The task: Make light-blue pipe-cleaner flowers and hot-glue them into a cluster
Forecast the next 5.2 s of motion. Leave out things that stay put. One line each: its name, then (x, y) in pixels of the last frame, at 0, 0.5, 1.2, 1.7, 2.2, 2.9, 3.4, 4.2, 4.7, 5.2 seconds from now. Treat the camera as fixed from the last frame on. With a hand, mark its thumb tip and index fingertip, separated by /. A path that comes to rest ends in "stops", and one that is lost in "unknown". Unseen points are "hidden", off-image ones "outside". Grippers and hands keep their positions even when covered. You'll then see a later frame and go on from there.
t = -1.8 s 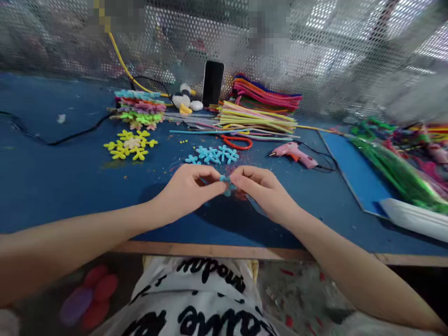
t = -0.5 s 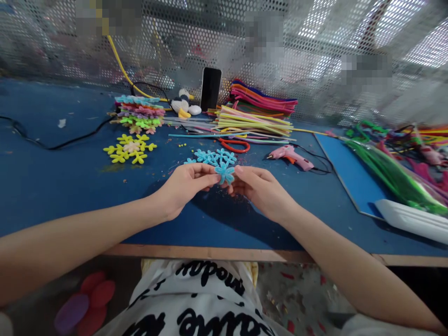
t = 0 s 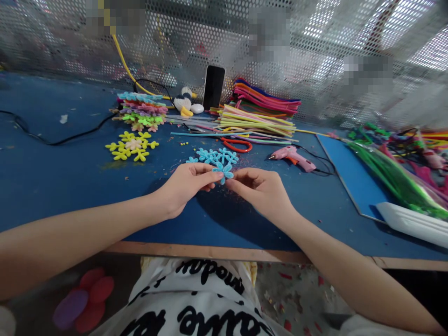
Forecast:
light-blue pipe-cleaner flower: (224, 172) (223, 174) (226, 173) (224, 175) (227, 181) (227, 173) (223, 179) (224, 180) (228, 182) (227, 183)
left hand: (230, 176)/(218, 181) (229, 177)/(213, 185) (225, 178)/(216, 187) (227, 181)/(217, 189) (235, 190)/(226, 194) (231, 180)/(230, 185) (216, 189)/(220, 196) (226, 183)/(218, 192) (233, 189)/(226, 192) (234, 186)/(231, 181)
right hand: (226, 181)/(227, 184) (229, 190)/(224, 190) (232, 176)/(238, 187) (231, 179)/(230, 183) (230, 176)/(233, 185) (237, 178)/(231, 180) (230, 184)/(226, 187) (231, 178)/(232, 181) (231, 179)/(234, 190) (230, 183)/(233, 191)

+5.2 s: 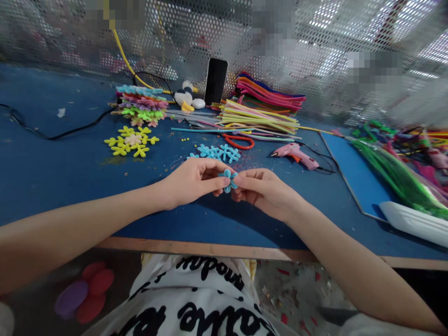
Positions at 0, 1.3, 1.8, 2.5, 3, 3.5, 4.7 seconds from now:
left hand: (236, 184)/(233, 179) (243, 186)/(229, 173) (236, 182)/(229, 176) (236, 178)/(227, 176) (231, 190)/(226, 187) (228, 186)/(218, 183) (233, 191)/(226, 188)
right hand: (232, 180)/(235, 189) (233, 187)/(224, 184) (233, 181)/(233, 176) (229, 178)/(232, 184) (233, 179)/(233, 187) (233, 175)/(234, 187) (231, 176)/(230, 181)

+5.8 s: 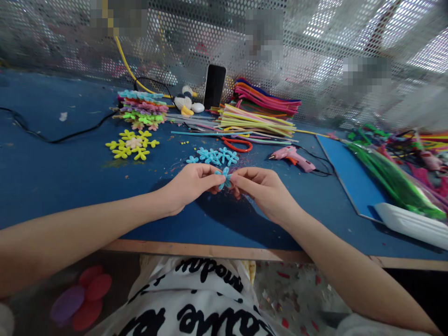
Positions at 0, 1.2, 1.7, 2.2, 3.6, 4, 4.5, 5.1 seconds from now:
right hand: (231, 176)/(231, 186) (230, 176)/(231, 183) (223, 184)/(227, 188) (224, 183)/(226, 187) (226, 188)/(230, 189) (227, 186)/(231, 187) (232, 175)/(230, 181) (230, 177)/(230, 184)

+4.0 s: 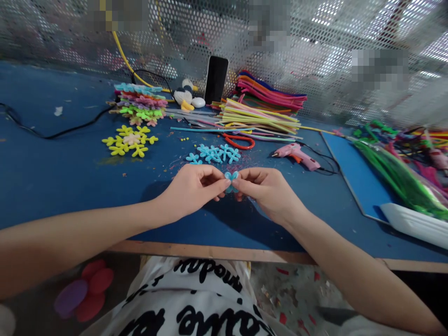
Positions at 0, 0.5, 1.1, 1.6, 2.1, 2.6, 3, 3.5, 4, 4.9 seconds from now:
light-blue pipe-cleaner flower: (231, 180) (230, 183) (228, 175) (230, 173) (229, 181) (229, 169) (231, 168) (232, 174) stops
left hand: (235, 188)/(229, 187) (234, 189)/(226, 188) (235, 181)/(225, 182) (232, 176)/(225, 172) (234, 184)/(225, 186) (233, 176)/(225, 176) (233, 174)/(226, 179) (230, 182)/(226, 183) (233, 179)/(228, 181) (228, 183)/(226, 186)
right hand: (228, 185)/(233, 186) (234, 173)/(231, 180) (232, 176)/(232, 182) stops

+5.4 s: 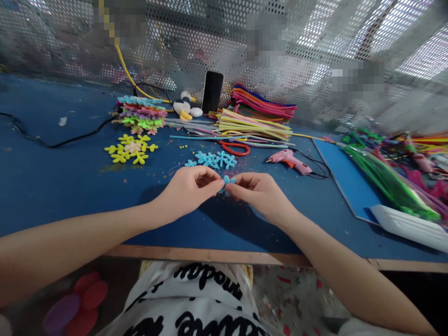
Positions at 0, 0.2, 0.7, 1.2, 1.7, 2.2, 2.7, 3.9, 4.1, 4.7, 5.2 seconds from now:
light-blue pipe-cleaner flower: (228, 183) (224, 176) (224, 199) stops
long light-blue pipe cleaner: (211, 138) (211, 138) (211, 138) (211, 138) (211, 138) (211, 138) (220, 138) (236, 171) (235, 165) (239, 198) (239, 184)
left hand: (224, 183)/(220, 186) (224, 176)/(217, 178) (207, 174)/(218, 173) (216, 209)/(228, 209) (225, 231)/(229, 211) (227, 237)/(228, 207) (233, 206)/(235, 189) (202, 148)/(209, 147) (201, 150)/(207, 148) (201, 157)/(206, 154) (205, 161)/(211, 160)
right hand: (224, 185)/(229, 193) (229, 178)/(229, 182) (235, 207)/(230, 208) (279, 154)/(252, 183) (280, 148)/(259, 177) (275, 148)/(257, 175) (227, 151)/(225, 157) (220, 171)/(224, 172) (231, 167)/(233, 167) (226, 186)/(220, 171) (244, 167)/(229, 172)

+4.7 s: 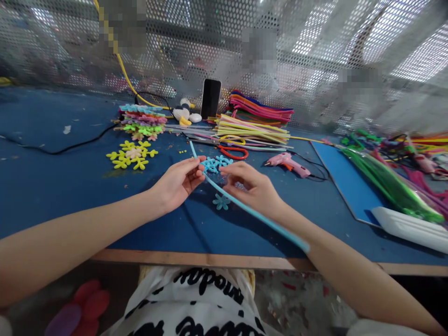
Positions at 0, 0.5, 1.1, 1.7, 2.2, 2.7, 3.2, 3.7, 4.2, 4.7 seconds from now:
long light-blue pipe cleaner: (237, 202) (235, 187) (227, 217) (209, 238) (201, 253) (206, 244) (177, 226) (168, 220) (165, 225) (175, 220)
left hand: (199, 161)/(205, 158) (203, 165)/(209, 164) (218, 168)/(217, 170) (220, 175)/(220, 185) (225, 193)/(221, 204) (203, 150)/(216, 197) (223, 181)/(219, 189) (221, 186)/(217, 191) (224, 196)/(221, 199) (223, 192)/(220, 194)
right hand: (224, 189)/(217, 174) (241, 171)/(226, 176) (225, 181)/(219, 188) (222, 190)/(218, 204) (223, 187)/(224, 190) (245, 160)/(245, 166) (240, 169)/(238, 173) (237, 167)/(242, 179) (227, 206)/(230, 206) (227, 188)/(232, 193)

